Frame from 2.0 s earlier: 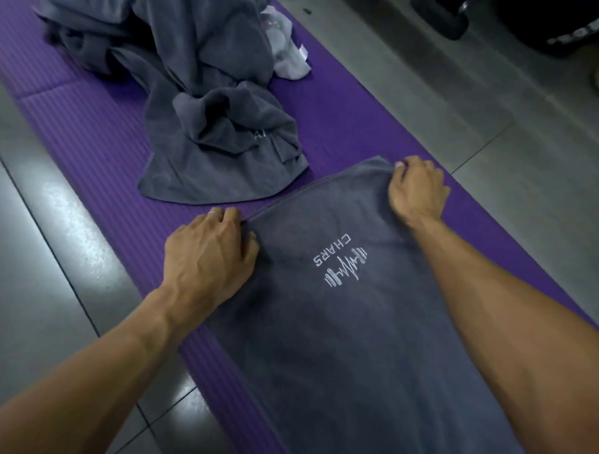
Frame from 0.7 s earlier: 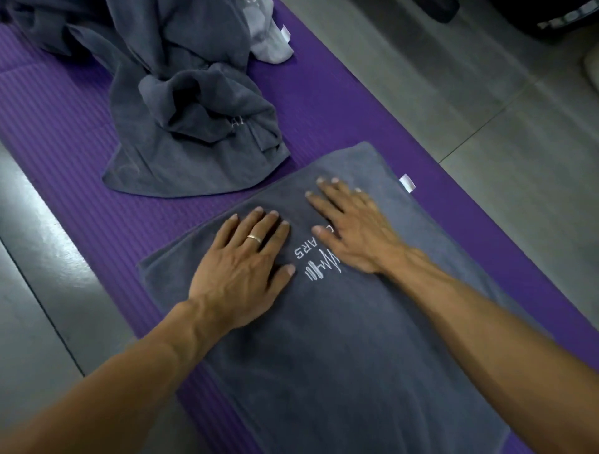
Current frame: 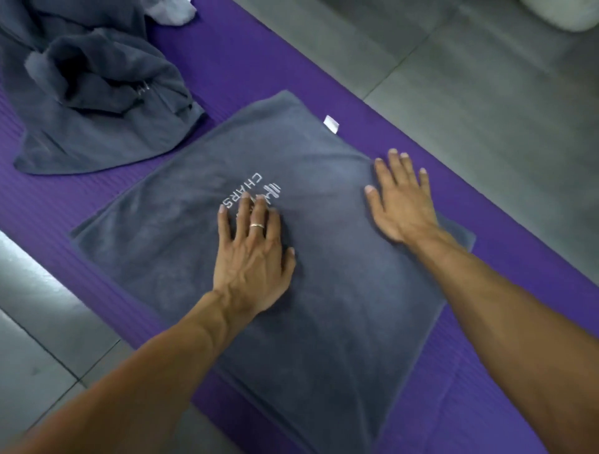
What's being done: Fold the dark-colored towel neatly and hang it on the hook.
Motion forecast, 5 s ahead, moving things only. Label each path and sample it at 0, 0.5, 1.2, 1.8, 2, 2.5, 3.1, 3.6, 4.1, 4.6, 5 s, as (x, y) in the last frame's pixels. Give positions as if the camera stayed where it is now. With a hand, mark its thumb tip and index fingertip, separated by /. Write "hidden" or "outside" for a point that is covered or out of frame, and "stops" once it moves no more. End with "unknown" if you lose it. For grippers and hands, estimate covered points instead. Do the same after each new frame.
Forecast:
dark gray towel with logo: (290, 248) (294, 250) (301, 250) (289, 248) (258, 232) (229, 223) (242, 219) (250, 212) (292, 265) (338, 300) (340, 304)
left hand: (295, 248)/(270, 211) (353, 339)/(340, 289) (387, 383)/(389, 390) (263, 287)/(263, 283) (205, 235)/(203, 231) (133, 192)/(123, 189) (228, 209)/(212, 180) (250, 230)/(214, 171) (316, 315)/(320, 269) (263, 382)/(260, 313) (278, 366)/(276, 343)
right hand: (369, 185)/(380, 161) (402, 251)/(408, 221) (459, 323)/(442, 273) (427, 211)/(423, 201) (373, 141)/(370, 132) (279, 100)/(275, 86) (223, 161)/(221, 141) (307, 132)/(334, 116) (413, 273)/(431, 291) (447, 347)/(468, 359) (334, 410)/(365, 354)

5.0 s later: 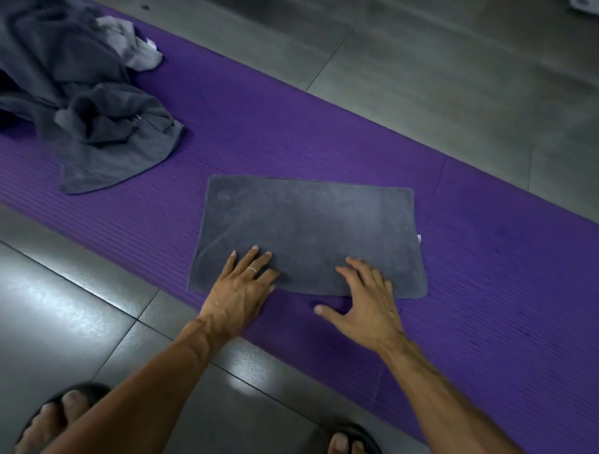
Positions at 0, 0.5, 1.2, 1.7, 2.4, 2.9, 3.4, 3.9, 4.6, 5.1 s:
dark gray towel with logo: (309, 236) (318, 237) (311, 225) (318, 225) (316, 224) (314, 221) (295, 217) (293, 224) (337, 238) (331, 242)
left hand: (272, 285)/(271, 277) (287, 232)/(284, 219) (280, 193)/(273, 190) (312, 230)/(308, 202) (277, 229)/(284, 200) (233, 212)/(228, 213) (227, 178)/(220, 170) (271, 226)/(282, 217) (312, 265)/(321, 250) (309, 265)/(320, 249)
right hand: (318, 306)/(338, 270) (387, 255)/(391, 261) (380, 202)/(384, 203) (336, 205)/(341, 191) (356, 228)/(365, 205) (244, 257)/(262, 228) (221, 238)/(231, 201) (314, 189)/(320, 193) (374, 222)/(383, 226) (359, 229)/(356, 202)

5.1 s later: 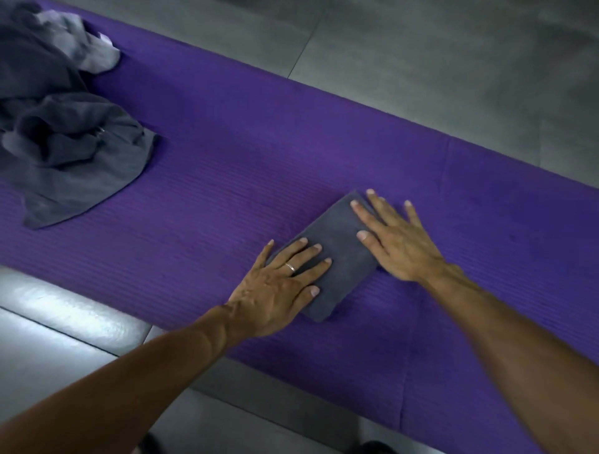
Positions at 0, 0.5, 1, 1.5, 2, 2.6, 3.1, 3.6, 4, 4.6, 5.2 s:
dark gray towel with logo: (335, 251) (335, 247) (335, 241) (331, 222) (512, 133) hidden hidden hidden hidden hidden hidden
left hand: (314, 282)/(324, 260) (322, 307)/(330, 271) (328, 293)/(332, 259) (315, 208)/(300, 194) (404, 185)/(368, 180) unknown
right hand: (365, 233)/(358, 202) (359, 244)/(348, 216) (360, 284)/(342, 233) (344, 233)/(368, 218) (580, 107)/outside unknown

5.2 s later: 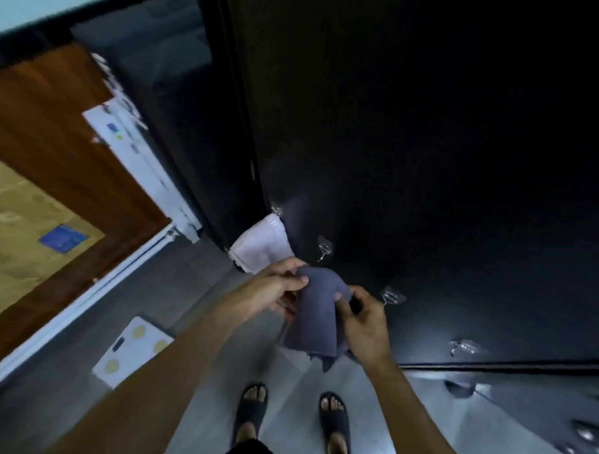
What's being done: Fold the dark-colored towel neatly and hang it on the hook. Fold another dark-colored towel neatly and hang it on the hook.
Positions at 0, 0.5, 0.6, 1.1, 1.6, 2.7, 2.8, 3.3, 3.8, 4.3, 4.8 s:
dark gray towel with logo: (316, 314) (308, 293) (307, 292) (308, 287) (306, 290) (305, 280) (305, 280) (305, 280) hidden hidden hidden
left hand: (305, 279)/(314, 275) (313, 259)/(313, 257) (313, 257)/(306, 252) (310, 261)/(316, 252) (309, 263)/(316, 253) outside outside outside unknown
right hand: (335, 294)/(331, 297) (333, 278)/(326, 287) (330, 276)/(325, 283) (321, 271)/(324, 270) (326, 278)/(322, 266) outside/(278, 413) outside outside unknown

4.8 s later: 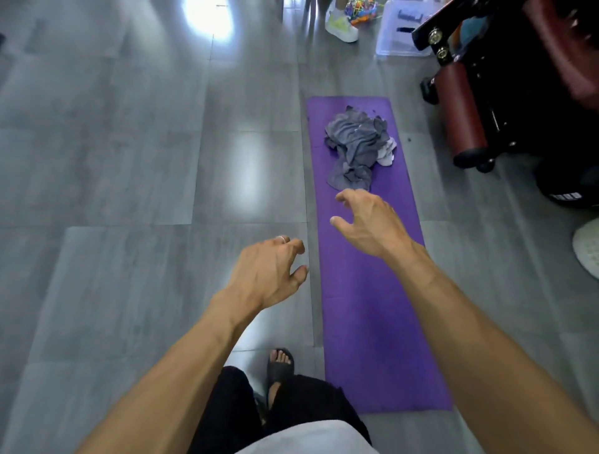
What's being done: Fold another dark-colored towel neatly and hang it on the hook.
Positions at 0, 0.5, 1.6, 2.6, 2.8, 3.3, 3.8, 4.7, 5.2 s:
dark gray towel with logo: (358, 145) (358, 145) (364, 151) (381, 194) (377, 213) (369, 284) (369, 277) (377, 301) (375, 293)
left hand: (307, 261)/(302, 246) (313, 129)/(313, 126) (351, 145)/(355, 130) (400, 178)/(399, 174) (405, 207)/(404, 206) (401, 313)/(405, 314) (376, 294)/(387, 292) (356, 280)/(370, 286) (358, 229)/(361, 226)
right hand: (332, 215)/(338, 197) (342, 96)/(349, 93) (372, 132)/(371, 132) (427, 210)/(427, 214) (414, 243)/(415, 247) (395, 358)/(388, 353) (391, 309)/(401, 311) (373, 310)/(385, 313) (364, 251)/(364, 251)

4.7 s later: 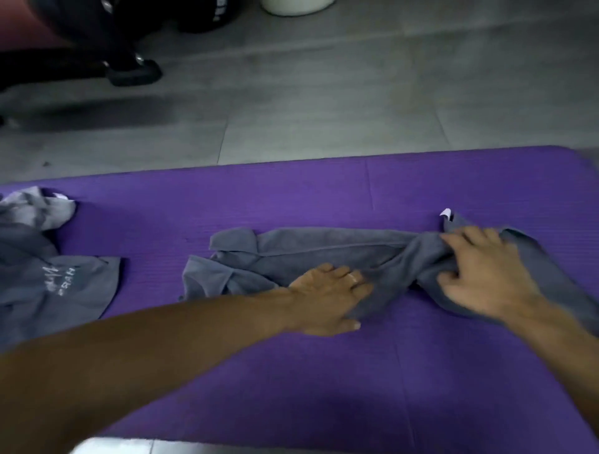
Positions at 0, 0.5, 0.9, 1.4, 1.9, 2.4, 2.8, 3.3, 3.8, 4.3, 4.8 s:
dark gray towel with logo: (398, 267) (364, 274) (352, 269) (345, 276) (241, 285) (220, 286) (220, 293) (247, 284) (273, 292) (281, 264) (285, 267)
left hand: (360, 321)/(371, 282) (206, 297)/(198, 287) (253, 249)/(240, 220) (243, 282)/(239, 264) (102, 302)/(115, 338) (103, 342)/(110, 346) (120, 335)/(114, 325) (158, 302)/(155, 294) (264, 306)/(284, 275) (264, 249)/(267, 243) (290, 247)/(285, 242)
right hand: (447, 281)/(448, 250) (271, 288)/(272, 285) (254, 229)/(265, 234) (298, 194)/(298, 194) (210, 193)/(212, 192) (173, 260)/(168, 259) (188, 217)/(198, 194) (171, 212)/(177, 207) (356, 273)/(345, 245) (344, 261)/(352, 245) (382, 242)/(378, 251)

